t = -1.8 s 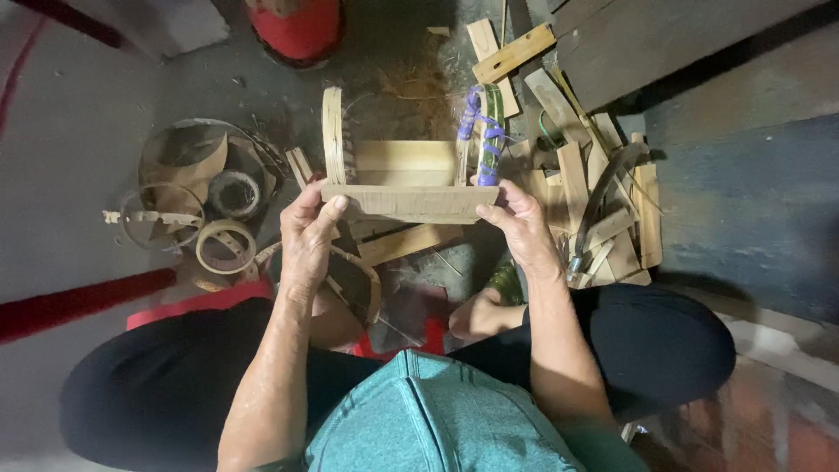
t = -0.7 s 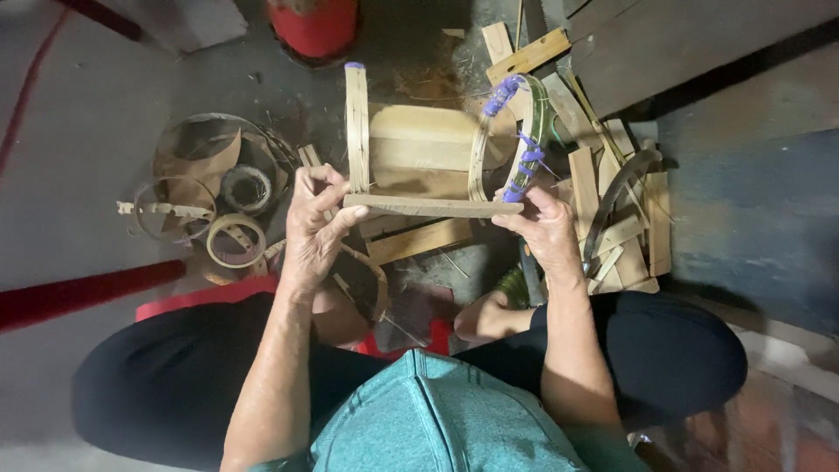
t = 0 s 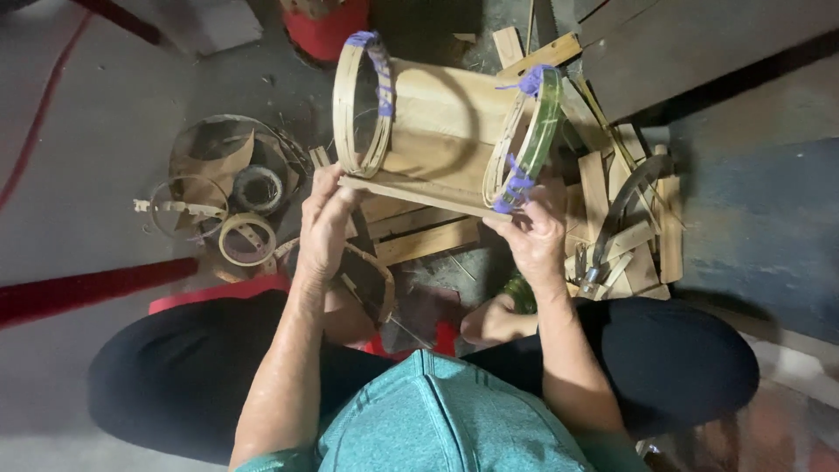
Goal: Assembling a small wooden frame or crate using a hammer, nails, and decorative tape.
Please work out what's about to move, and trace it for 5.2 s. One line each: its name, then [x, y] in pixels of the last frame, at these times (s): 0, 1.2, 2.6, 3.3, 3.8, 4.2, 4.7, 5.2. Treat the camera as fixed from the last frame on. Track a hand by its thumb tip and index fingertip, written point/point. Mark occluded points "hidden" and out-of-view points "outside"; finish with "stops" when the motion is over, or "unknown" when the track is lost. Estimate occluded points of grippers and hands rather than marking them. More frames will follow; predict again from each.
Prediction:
wooden slat frame with purple-wrapped hoops: [439, 134] [371, 173] [390, 161] [383, 176] [379, 179] [404, 155] [439, 129] [457, 102]
left hand: [359, 187]/[360, 158] [330, 187]/[312, 174] [376, 208]/[336, 233] [423, 231]/[415, 231] [429, 235]/[423, 235] [440, 224]/[433, 225] [459, 199]/[451, 197] [466, 162]/[461, 158]
right hand: [486, 213]/[504, 197] [429, 245]/[425, 243] [441, 225]/[442, 220] [441, 237]/[438, 236] [434, 215]/[433, 222] [449, 213]/[443, 210] [467, 192]/[466, 194] [479, 157]/[477, 155]

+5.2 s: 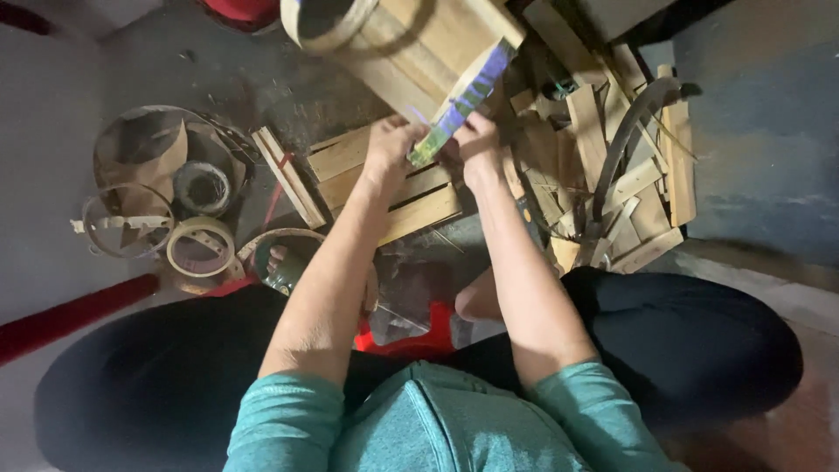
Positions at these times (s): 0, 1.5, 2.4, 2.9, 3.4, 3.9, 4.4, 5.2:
wooden slat frame with purple-wrapped hoops: [409, 55] [377, 61] [381, 53] [380, 47] [378, 51] [378, 56] [373, 56] [380, 58]
claw hammer with wooden handle and black grip: [522, 203] [522, 203] [519, 191] [509, 191] [464, 211] [457, 216] stops
left hand: [429, 129]/[424, 125] [395, 116]/[397, 125] [380, 111]/[387, 115] [422, 135]/[405, 123] [414, 140]/[410, 126] [402, 103]/[402, 107] [395, 115]/[382, 116] [410, 152]/[412, 150]
right hand: [447, 119]/[446, 116] [426, 127]/[435, 127] [506, 187]/[525, 171] [507, 166]/[500, 163] [463, 190]/[451, 185] [451, 193]/[441, 187] stops

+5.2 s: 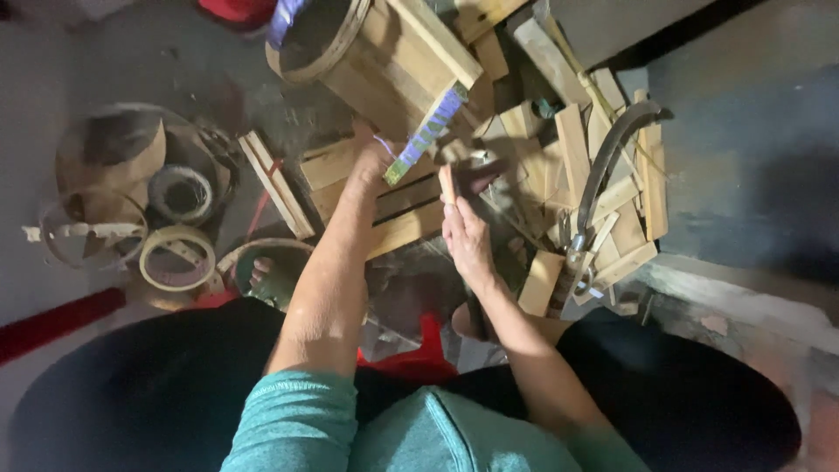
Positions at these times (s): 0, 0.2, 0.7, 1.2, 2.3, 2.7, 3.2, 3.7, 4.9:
wooden slat frame with purple-wrapped hoops: [375, 68] [374, 68] [374, 69] [371, 71] [375, 63] [374, 60] [370, 62] [371, 58] outside
claw hammer with wooden handle and black grip: [458, 226] [465, 222] [457, 221] [466, 218] [480, 203] [508, 193] stops
left hand: [402, 162]/[404, 161] [359, 113]/[377, 135] [379, 112]/[373, 128] [404, 136]/[382, 126] [394, 143]/[396, 146] [413, 148]/[392, 131] [385, 130]/[386, 134] [406, 126]/[411, 127] [453, 110]/[421, 73]
right hand: [450, 206]/[439, 203] [459, 209]/[446, 201] [449, 206]/[440, 202] [460, 199]/[451, 191] [477, 195]/[467, 190] [503, 184]/[513, 178] [435, 129]/[436, 122] [420, 125]/[425, 114] [494, 114]/[492, 97]

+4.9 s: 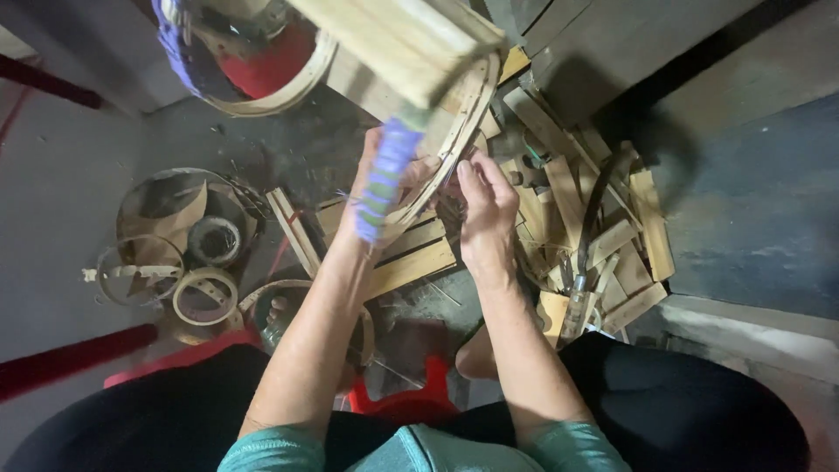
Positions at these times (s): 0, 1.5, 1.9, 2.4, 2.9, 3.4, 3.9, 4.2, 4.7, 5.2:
wooden slat frame with purple-wrapped hoops: [361, 76] [447, 120] [403, 195] [392, 245] [372, 294] [417, 349] [393, 321] [370, 314] [367, 313] [361, 259]
left hand: [432, 163]/[408, 136] [391, 191]/[358, 174] [291, 192]/[297, 186] [244, 215]/[239, 210] [228, 172]/[241, 142] [439, 229]/[459, 209] [443, 198]/[451, 201] [458, 240]/[458, 227] [474, 271]/[483, 254] [371, 151]/[347, 93]
right hand: [463, 163]/[466, 152] [442, 186]/[452, 176] [423, 241]/[435, 225] [419, 266]/[426, 269] [446, 282]/[454, 227] [464, 260]/[450, 230] [456, 280]/[460, 221] [442, 293]/[457, 220] [445, 261]/[442, 252] [450, 234]/[458, 252]

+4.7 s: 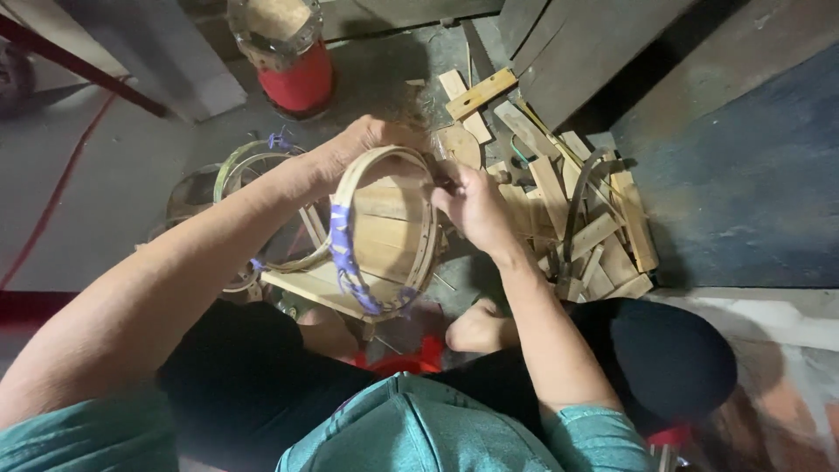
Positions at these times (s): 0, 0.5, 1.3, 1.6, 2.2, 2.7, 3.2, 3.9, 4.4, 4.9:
wooden slat frame with purple-wrapped hoops: [357, 226] [359, 205] [355, 160] [355, 171] [361, 181] [358, 178] [374, 166] [384, 172] stops
left hand: [434, 181]/[441, 170] [366, 111]/[350, 69] [282, 149]/[313, 160] [294, 173]/[326, 168] [302, 176]/[324, 177] [309, 171]/[327, 175] [319, 156]/[323, 160] [298, 203]/[307, 216] [237, 217]/[235, 221] [237, 223]/[239, 215]
right hand: [422, 198]/[420, 190] [432, 188]/[437, 201] [414, 183]/[417, 182] [408, 187]/[413, 188] [431, 213]/[426, 216] [434, 205]/[436, 211] [439, 206]/[437, 210] [444, 200]/[438, 203] [419, 197]/[423, 195] [420, 199]/[425, 195]

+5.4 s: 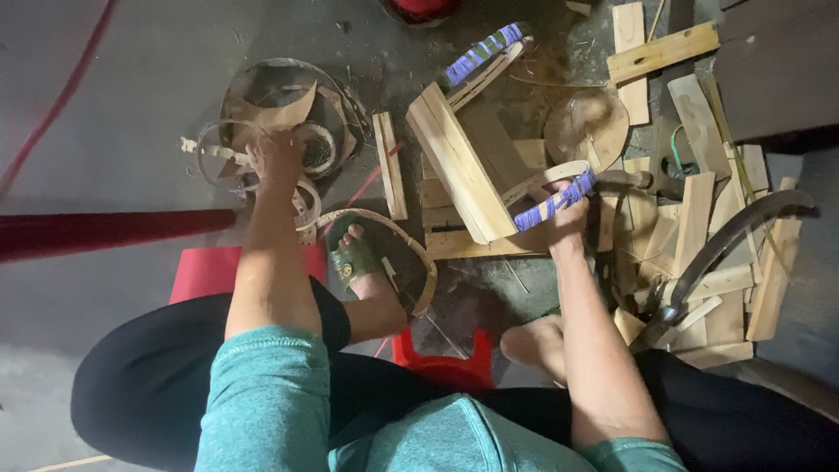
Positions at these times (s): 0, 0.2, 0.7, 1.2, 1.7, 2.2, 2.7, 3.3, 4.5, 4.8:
wooden slat frame with purple-wrapped hoops: [489, 144] [488, 143] [492, 142] [490, 148] [482, 142] [488, 144] [480, 140] [471, 128] stops
left hand: [295, 135]/[285, 140] [289, 152]/[277, 151] [304, 143]/[291, 132] [295, 143]/[294, 136] [307, 130]/[309, 119] [304, 132]/[307, 128] [373, 147]/[377, 142] [429, 181]/[429, 176] [506, 199]/[498, 200] [519, 185]/[510, 189]
right hand: [530, 193]/[540, 189] [531, 191]/[541, 187] [529, 192]/[538, 187] [538, 187]/[549, 185] [547, 190]/[541, 193] [551, 188]/[541, 187] [542, 187]/[540, 188] [525, 186]/[532, 187] [524, 187]/[532, 192] [531, 191]/[535, 193]

